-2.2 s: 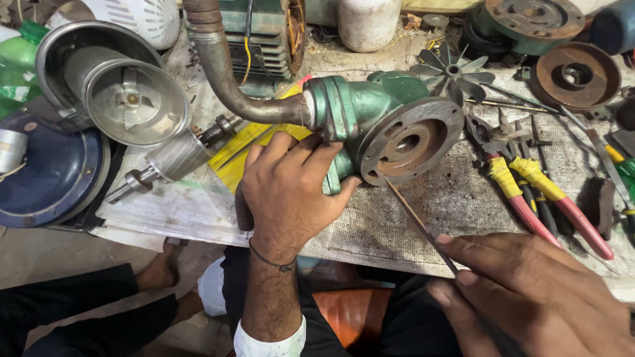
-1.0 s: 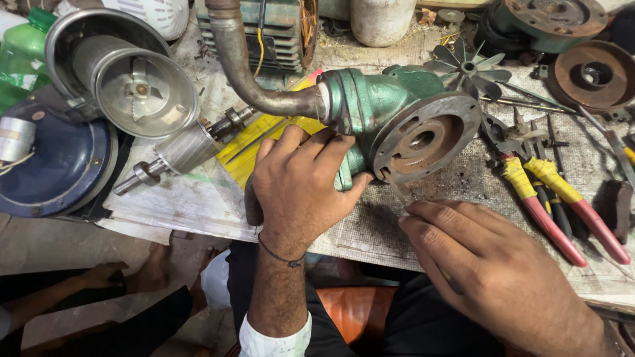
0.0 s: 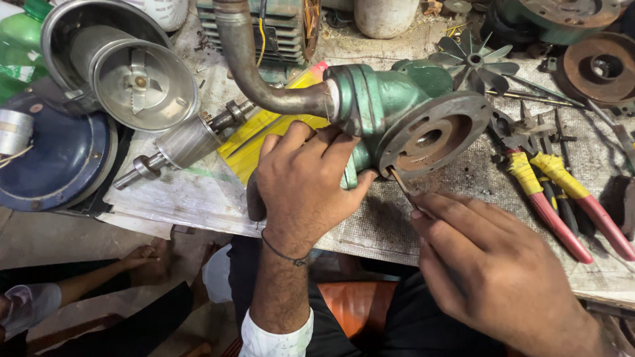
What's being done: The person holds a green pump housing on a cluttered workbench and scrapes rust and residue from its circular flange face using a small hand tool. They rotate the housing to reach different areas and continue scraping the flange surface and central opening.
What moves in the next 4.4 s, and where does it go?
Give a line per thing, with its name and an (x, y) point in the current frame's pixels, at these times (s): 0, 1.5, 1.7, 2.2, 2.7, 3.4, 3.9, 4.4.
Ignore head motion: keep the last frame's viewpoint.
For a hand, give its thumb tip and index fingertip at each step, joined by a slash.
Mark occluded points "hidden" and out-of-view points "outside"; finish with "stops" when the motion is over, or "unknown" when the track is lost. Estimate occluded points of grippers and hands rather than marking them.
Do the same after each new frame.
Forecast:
green pump housing with bent pipes: (393, 111) (393, 127) (394, 125) (400, 124) (401, 122) (397, 123) stops
rusty flat metal file: (415, 203) (406, 210) (403, 211) (405, 211) (403, 207) (405, 209) (402, 209) (398, 205)
left hand: (367, 173)/(355, 137) (362, 181)/(348, 160) (363, 181)/(347, 160) (365, 180)/(349, 161) (364, 182)/(348, 160) (361, 182)/(347, 160) (360, 183)/(345, 162) (359, 184)/(342, 165)
right hand: (427, 244)/(423, 219) (406, 244)/(407, 219) (408, 259)/(402, 213) (416, 251)/(403, 205) (419, 246)/(406, 212) (412, 248)/(406, 206) (417, 248)/(401, 210) (416, 249)/(397, 200)

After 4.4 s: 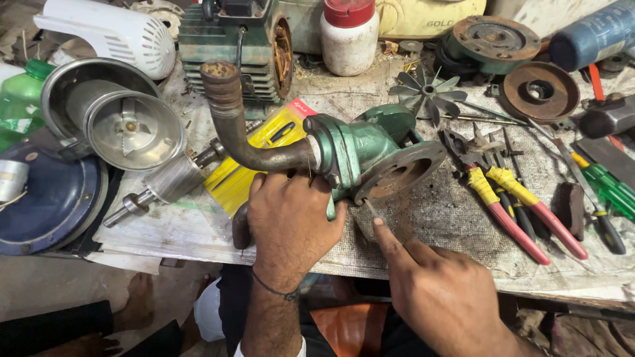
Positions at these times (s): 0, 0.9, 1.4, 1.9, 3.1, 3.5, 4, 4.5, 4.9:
left hand: (341, 206)/(323, 190) (343, 204)/(328, 186) (342, 204)/(325, 185) (341, 201)/(325, 183) (345, 202)/(329, 182) (345, 201)/(329, 181) (347, 202)/(333, 178) (345, 202)/(329, 182) (343, 203)/(326, 183)
right hand: (400, 266)/(378, 219) (398, 260)/(381, 214) (396, 254)/(381, 209) (393, 253)/(383, 216) (403, 260)/(385, 223) (394, 254)/(377, 215) (394, 259)/(384, 215) (403, 259)/(387, 224) (387, 245)/(373, 204)

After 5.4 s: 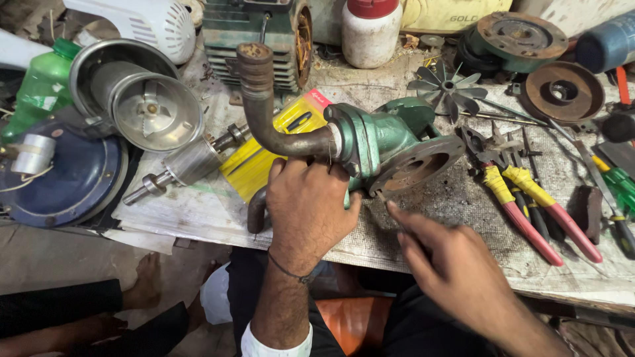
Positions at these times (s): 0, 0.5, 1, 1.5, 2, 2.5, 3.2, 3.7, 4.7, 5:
right hand: (403, 247)/(397, 207) (400, 241)/(390, 204) (403, 253)/(394, 212) (400, 249)/(391, 210) (405, 249)/(399, 203) (402, 253)/(395, 203) (402, 253)/(393, 201) (401, 251)/(390, 206) (409, 267)/(393, 222) (407, 270)/(394, 228)

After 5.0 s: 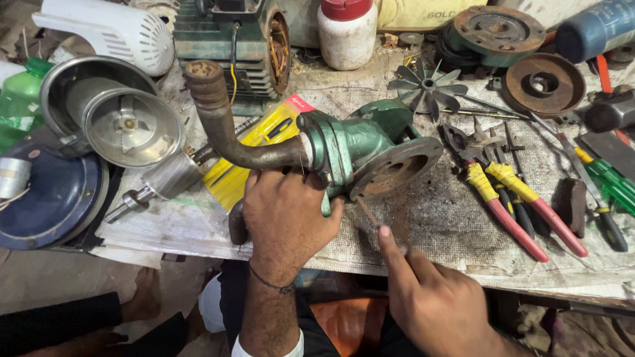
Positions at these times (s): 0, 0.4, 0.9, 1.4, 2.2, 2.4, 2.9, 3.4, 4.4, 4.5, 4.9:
green pump housing with bent pipes: (359, 147) (358, 147) (359, 147) (358, 147) (350, 149) (349, 149) (346, 149) (349, 146) (337, 142) stops
rusty flat metal file: (378, 223) (380, 225) (381, 225) (419, 222) (387, 220) (386, 221) (384, 223) (390, 222) (384, 216) stops
left hand: (337, 201)/(322, 174) (337, 201)/(321, 176) (336, 200)/(320, 179) (336, 200)/(321, 172) (331, 203)/(313, 181) (331, 201)/(311, 182) (331, 201)/(314, 178) (331, 203)/(316, 176) stops
right hand: (399, 270)/(384, 229) (404, 271)/(385, 229) (407, 273)/(386, 230) (452, 271)/(435, 226) (410, 273)/(393, 227) (411, 273)/(395, 222) (410, 271)/(393, 224) (415, 269)/(399, 229) (411, 259)/(395, 222) stops

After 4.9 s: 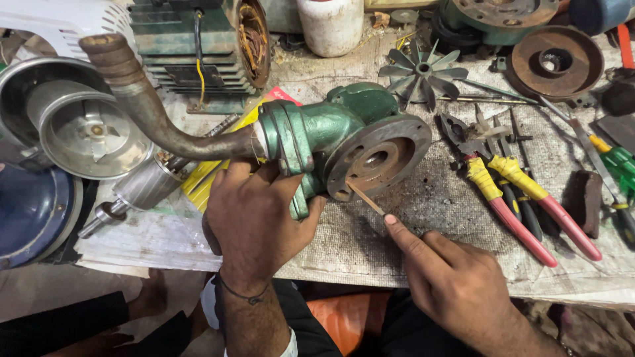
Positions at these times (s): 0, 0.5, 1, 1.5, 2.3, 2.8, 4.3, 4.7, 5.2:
green pump housing with bent pipes: (327, 136) (327, 135) (314, 121) (328, 125) (374, 171) (373, 157) (362, 165) stops
rusty flat metal file: (380, 211) (382, 212) (371, 190) (426, 117) (493, 149) (595, 120) (587, 120) (565, 113) (565, 113)
thin screwdriver with dark handle: (519, 141) (519, 141) (519, 141) (519, 141) (519, 141) (519, 141) (519, 141) (555, 150) (497, 199)
left hand: (318, 201)/(305, 171) (320, 200)/(305, 168) (319, 193)/(295, 151) (319, 194)/(305, 154) (339, 236)/(337, 184) (364, 232)/(337, 154) (413, 257)/(331, 140) (415, 261)/(331, 131) (419, 255)/(334, 123)
right hand: (410, 259)/(391, 218) (411, 259)/(395, 220) (415, 244)/(390, 202) (431, 146)/(437, 110) (509, 193)/(495, 145) (608, 177)/(596, 157) (548, 212)/(560, 181) (567, 207)/(570, 183) (551, 276)/(534, 235)

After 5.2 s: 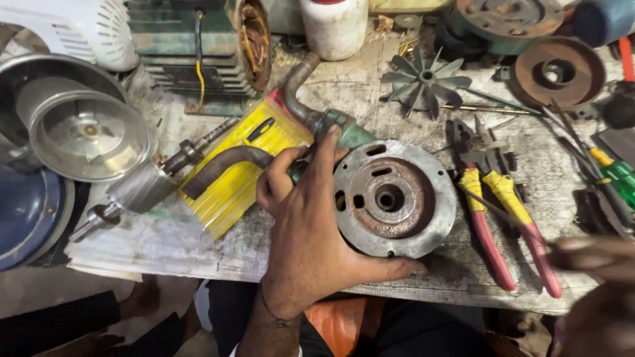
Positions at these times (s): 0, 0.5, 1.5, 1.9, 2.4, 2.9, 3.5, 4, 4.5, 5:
thin screwdriver with dark handle: (501, 213) (383, 240) (380, 232) (376, 233) (381, 236) (378, 234) (370, 232) (375, 237) (369, 238) (368, 237)
left hand: (418, 264)/(335, 129) (401, 259)/(325, 128) (386, 268)/(318, 129) (380, 267)/(317, 130) (390, 265)/(316, 126) (390, 265)/(316, 126) (384, 257)/(328, 137) (386, 262)/(326, 134) (383, 258)/(329, 133) (389, 254)/(326, 130)
right hand: (547, 286)/(531, 245) (432, 298)/(415, 268) (410, 286)/(393, 253) (401, 280)/(384, 246) (414, 281)/(392, 251) (416, 285)/(396, 253) (400, 283)/(384, 251) (413, 280)/(397, 257) (411, 285)/(390, 254) (393, 278)/(378, 247)

